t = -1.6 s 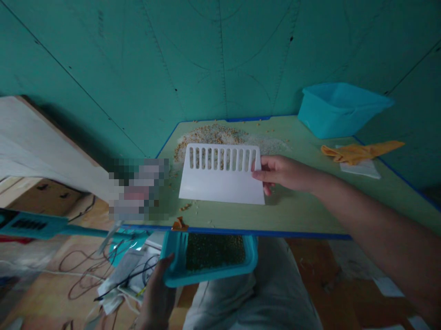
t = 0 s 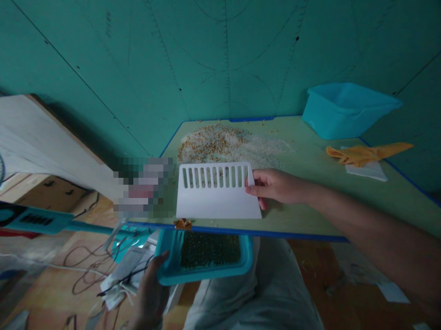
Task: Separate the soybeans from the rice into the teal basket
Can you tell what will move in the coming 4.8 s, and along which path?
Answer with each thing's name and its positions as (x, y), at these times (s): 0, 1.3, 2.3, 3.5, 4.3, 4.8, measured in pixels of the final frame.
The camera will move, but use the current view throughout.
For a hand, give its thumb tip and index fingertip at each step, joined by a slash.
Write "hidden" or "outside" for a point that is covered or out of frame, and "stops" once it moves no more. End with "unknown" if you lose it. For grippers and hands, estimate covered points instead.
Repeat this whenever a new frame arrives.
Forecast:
white slotted plastic scraper: (218, 191) (206, 165) (205, 189) (203, 198) (202, 204) (202, 215)
shallow teal basket with beans: (206, 255) (192, 257) (205, 257) (212, 257) (226, 258) hidden
left hand: (173, 253)/(166, 250) (159, 262)/(153, 260) (167, 254)/(167, 253) (173, 247)/(178, 241) (186, 243)/(190, 233) unknown
right hand: (242, 194)/(247, 194) (224, 167)/(233, 170) (225, 188)/(232, 190) (224, 194)/(231, 197) (224, 197)/(233, 199) (226, 209)/(231, 206)

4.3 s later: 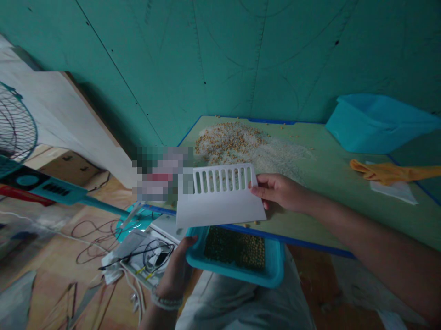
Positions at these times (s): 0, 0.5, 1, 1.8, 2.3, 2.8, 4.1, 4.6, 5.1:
white slotted plastic scraper: (220, 196) (220, 207) (221, 182) (214, 200) (248, 174) (238, 187) (267, 153) (258, 160) (253, 164)
shallow teal basket with beans: (235, 254) hidden hidden (179, 241) (197, 252) (244, 264) hidden (251, 270) (246, 262)
right hand: (245, 193)/(251, 197) (246, 204)/(249, 203) (253, 189)/(254, 190) (234, 203)/(237, 202) (278, 190)/(276, 195) (261, 201)/(258, 207) (295, 157)/(289, 159) (288, 166)/(287, 171) (284, 170)/(281, 173)

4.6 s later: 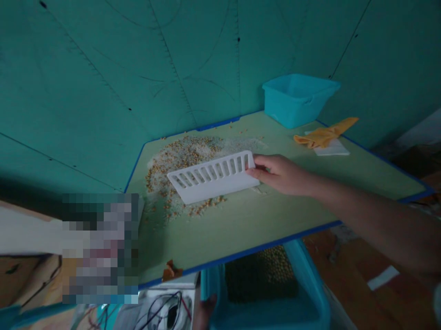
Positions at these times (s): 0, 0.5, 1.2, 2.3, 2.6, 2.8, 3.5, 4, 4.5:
white slotted plastic scraper: (215, 178) (211, 186) (209, 206) (217, 169) (215, 174) (216, 177) (213, 190) (215, 204) (224, 222)
shallow teal basket with beans: (262, 285) (253, 283) (241, 284) (240, 283) (240, 282) (240, 282) (239, 282) (244, 280) (247, 280)
left hand: (213, 292)/(215, 283) (206, 291)/(213, 284) (195, 293)/(194, 276) (190, 294)/(193, 281) (192, 294)/(192, 281) (192, 294)/(189, 282) (192, 294)/(190, 285) (195, 290)/(194, 279) (200, 289)/(198, 273)
right hand: (245, 173)/(247, 176) (242, 179)/(242, 182) (240, 195)/(242, 198) (241, 172)/(243, 175) (240, 175)/(241, 178) (241, 176)/(245, 180) (241, 186)/(243, 187) (243, 195)/(247, 198) (252, 216)/(254, 214)

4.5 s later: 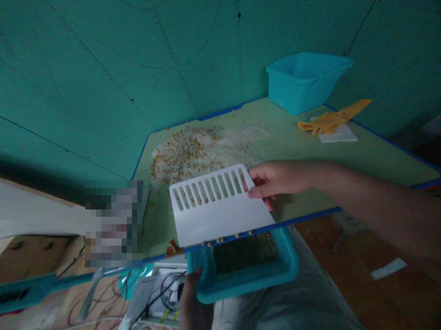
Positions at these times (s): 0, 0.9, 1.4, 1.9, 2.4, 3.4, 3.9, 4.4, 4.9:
white slotted plastic scraper: (219, 206) (215, 162) (215, 175) (216, 171) (214, 181) (218, 208) (215, 163) (226, 138) (226, 148)
left hand: (200, 266)/(199, 253) (198, 269)/(198, 257) (199, 267)/(197, 260) (198, 267)/(197, 257) (199, 266)/(199, 258) (198, 265)/(199, 262) (204, 271)/(197, 277) (203, 271)/(196, 275) (200, 268)/(200, 266)
right hand: (246, 200)/(249, 199) (240, 162)/(245, 166) (239, 170)/(243, 174) (239, 169)/(242, 172) (237, 177)/(242, 178) (246, 203)/(249, 198) (240, 164)/(242, 167) (249, 142)/(251, 147) (249, 146)/(251, 151)

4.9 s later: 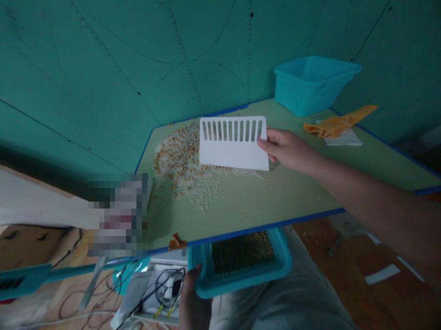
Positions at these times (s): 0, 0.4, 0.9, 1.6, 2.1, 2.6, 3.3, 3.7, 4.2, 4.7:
white slotted plastic scraper: (234, 144) (230, 148) (226, 155) (221, 171) (220, 174) (219, 185) (218, 193) (223, 205) (219, 160) (193, 159)
shallow teal basket with beans: (240, 258) (241, 257) (240, 257) (241, 257) (231, 259) (238, 258) (238, 258) (240, 258) (226, 261) (215, 266)
left hand: (201, 262)/(201, 260) (203, 263)/(199, 269) (201, 260)/(197, 266) (202, 261)/(202, 261) (191, 261)/(192, 257) (195, 261)/(195, 255) (196, 260)/(195, 255) (196, 260)/(194, 254) (186, 263)/(183, 252) (176, 274)/(174, 267)
right hand: (256, 143)/(259, 148) (253, 148)/(257, 153) (250, 155)/(254, 159) (247, 165)/(252, 170) (245, 169)/(250, 173) (244, 180)/(251, 181) (246, 188)/(249, 186) (254, 204)/(254, 201) (242, 161)/(244, 164) (216, 157)/(221, 161)

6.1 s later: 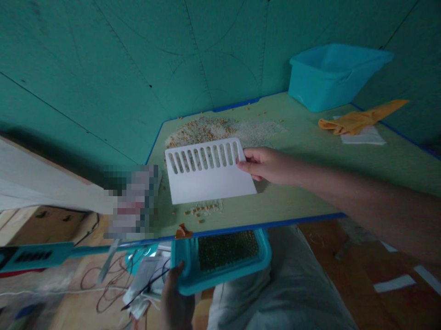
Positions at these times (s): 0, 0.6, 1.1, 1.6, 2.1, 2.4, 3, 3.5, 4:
white slotted plastic scraper: (209, 172) (209, 185) (207, 191) (209, 203) (212, 187) (211, 192) (208, 199) (206, 200) (210, 183)
shallow teal basket with beans: (223, 257) (223, 257) (227, 255) (228, 256) (227, 257) (229, 256) stops
left hand: (184, 258)/(180, 247) (186, 259)/(182, 249) (189, 256)/(186, 249) (187, 257)/(186, 246) (188, 260)/(185, 248) (189, 259)/(190, 254) (190, 258)/(189, 254) (191, 258)/(191, 255) (191, 260)/(190, 257)
right hand: (234, 168)/(237, 172) (233, 175)/(240, 180) (232, 182)/(238, 186) (234, 191)/(239, 193) (235, 180)/(241, 182) (234, 184)/(241, 184) (235, 189)/(239, 190) (235, 195)/(238, 196) (237, 182)/(242, 182)

